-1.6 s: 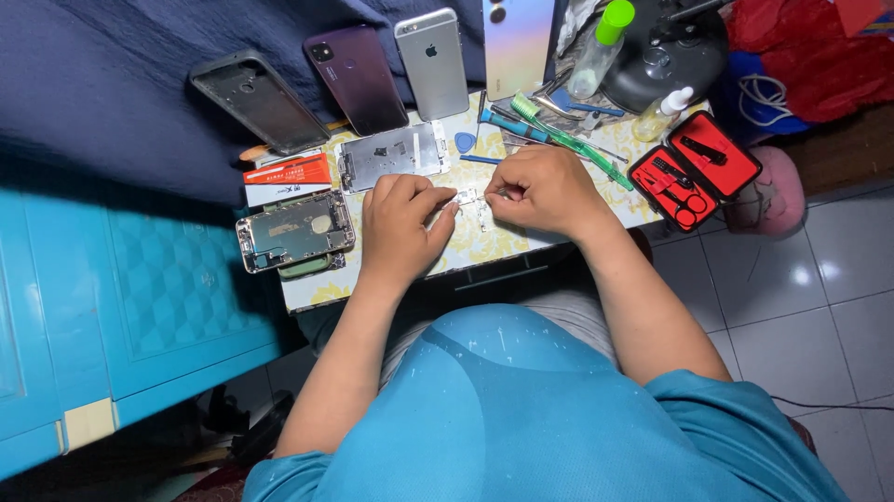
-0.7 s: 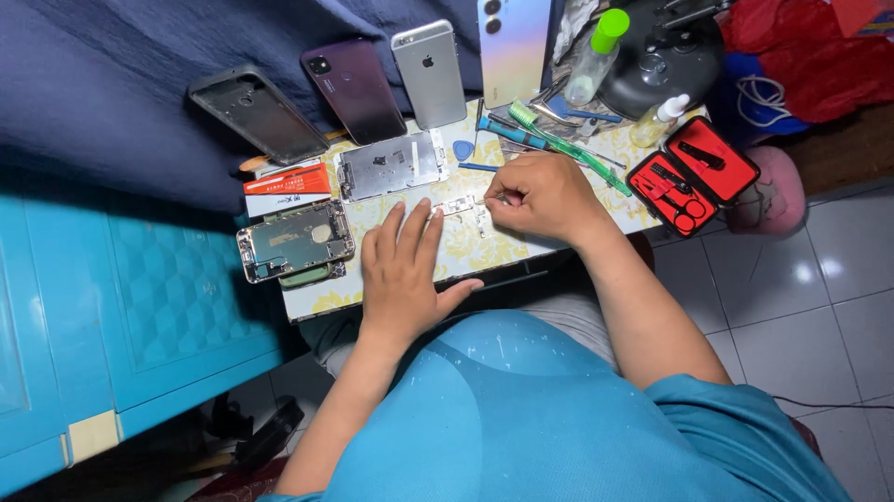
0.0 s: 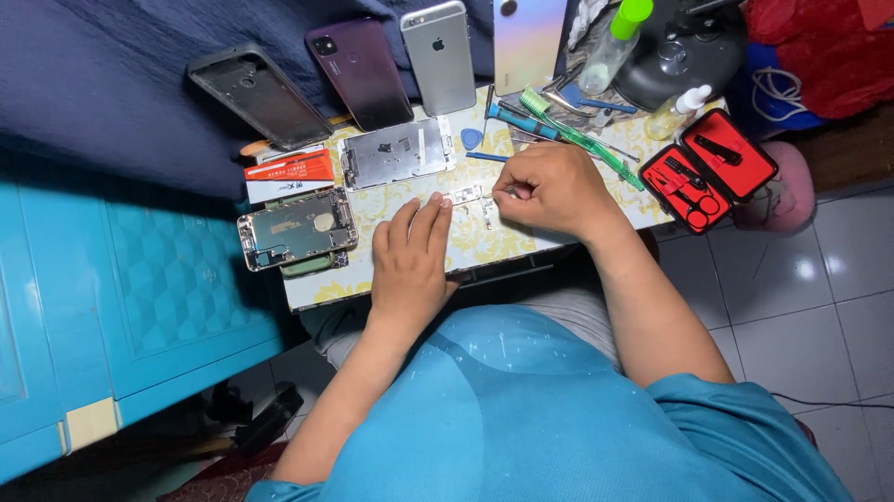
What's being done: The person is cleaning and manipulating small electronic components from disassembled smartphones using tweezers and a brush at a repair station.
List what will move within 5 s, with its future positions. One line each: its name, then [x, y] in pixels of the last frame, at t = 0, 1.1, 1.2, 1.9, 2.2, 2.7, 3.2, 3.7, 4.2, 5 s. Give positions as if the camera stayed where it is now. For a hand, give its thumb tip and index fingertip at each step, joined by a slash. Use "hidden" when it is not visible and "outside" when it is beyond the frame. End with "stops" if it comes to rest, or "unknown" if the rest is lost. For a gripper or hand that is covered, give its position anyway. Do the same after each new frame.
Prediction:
left hand: [447, 275]/[447, 205] [490, 264]/[446, 205] stops

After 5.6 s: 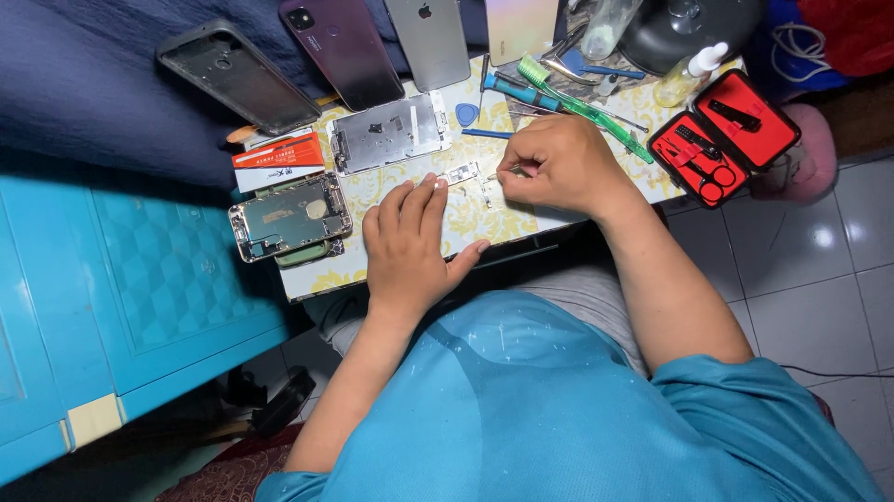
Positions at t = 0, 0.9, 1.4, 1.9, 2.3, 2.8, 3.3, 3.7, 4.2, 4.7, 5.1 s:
small metal tweezers: [514, 170] [512, 190] [510, 192] [510, 187] [512, 187] [513, 193] [513, 192] [514, 193] [515, 196] stops
right hand: [493, 170]/[521, 176] [501, 186]/[512, 193] [499, 189]/[511, 196] [500, 185]/[508, 190] [504, 185]/[514, 190] [499, 191]/[511, 196] [500, 190]/[513, 196] [500, 192]/[514, 197] stops

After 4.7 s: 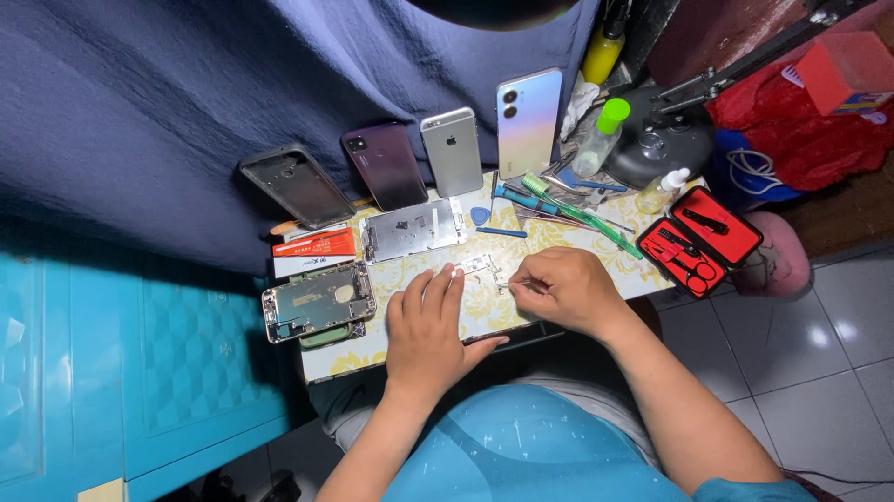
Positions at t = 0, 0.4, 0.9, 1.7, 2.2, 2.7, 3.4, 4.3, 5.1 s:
small metal tweezers: [525, 284] [528, 286] [528, 289] [544, 262] hidden hidden hidden hidden hidden
crumpled white tissue: [581, 103] [581, 103] [581, 103] [581, 103] [581, 103] [581, 103] [577, 123] [550, 209] [457, 310]
left hand: [502, 340]/[460, 277] [502, 340]/[460, 277] [502, 340]/[461, 278] [506, 343]/[453, 274] [460, 303]/[482, 276] [415, 311]/[431, 308] [399, 318]/[428, 314] [447, 315]/[469, 331] [469, 328]/[451, 336]
right hand: [512, 284]/[524, 289] [510, 286]/[526, 290] [511, 288]/[528, 294] [535, 265]/[533, 264] [467, 322]/[459, 302] [604, 74]/[619, 107] [603, 77]/[568, 104] [563, 241]/[600, 195] [483, 325]/[470, 308]

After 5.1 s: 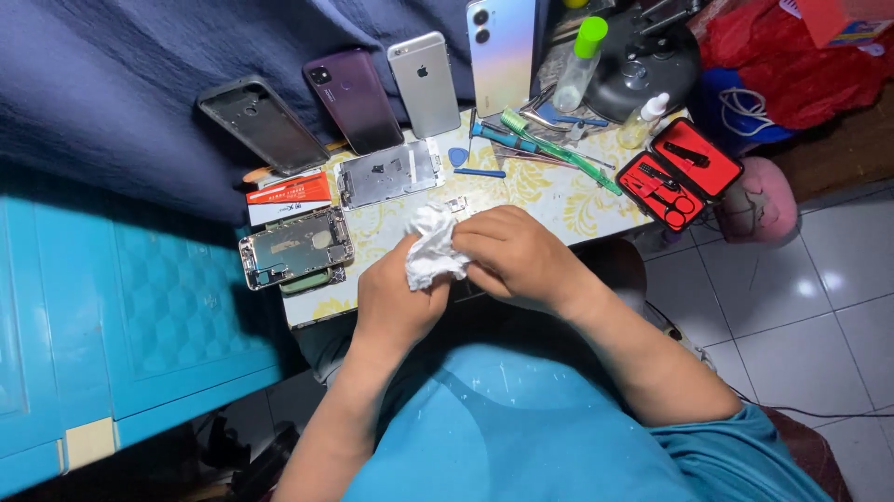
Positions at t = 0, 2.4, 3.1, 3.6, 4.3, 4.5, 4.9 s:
crumpled white tissue: [434, 247] hidden [588, 51] stops
green toothbrush: [559, 152] [559, 152] [559, 152] [555, 150] [496, 235] [457, 242] [485, 231]
left hand: [447, 265]/[430, 274] [423, 280]/[435, 269] [480, 234]/[461, 208] [414, 259]/[429, 256] [464, 262]/[422, 220] [466, 266]/[423, 221] [475, 276]/[424, 220]

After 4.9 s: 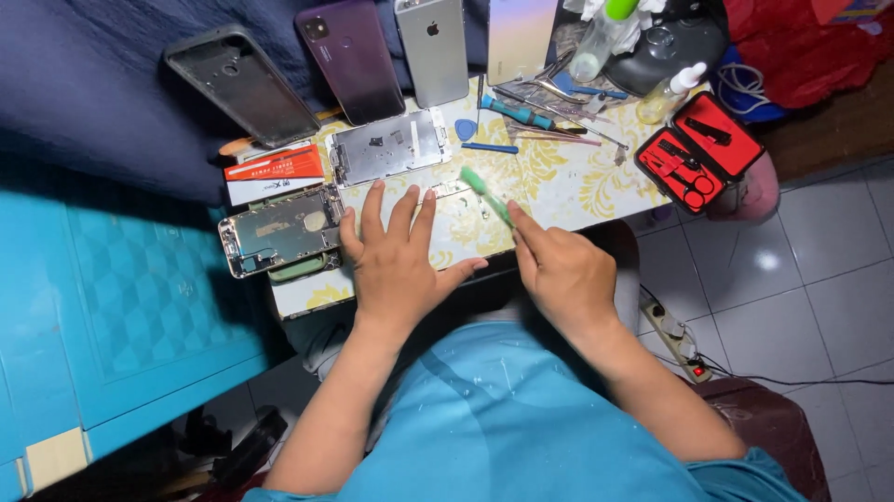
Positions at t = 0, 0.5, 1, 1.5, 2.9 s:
green toothbrush: [500, 211] [518, 242] [523, 214] [504, 206] [534, 178]
left hand: [486, 259]/[430, 198] [484, 262]/[432, 199] [486, 271]/[435, 198] [488, 268]/[434, 198] [518, 257]/[459, 180]
right hand: [517, 238]/[507, 217] [536, 264]/[525, 240] [536, 242]/[526, 218] [514, 238]/[504, 215] [546, 194]/[537, 176]

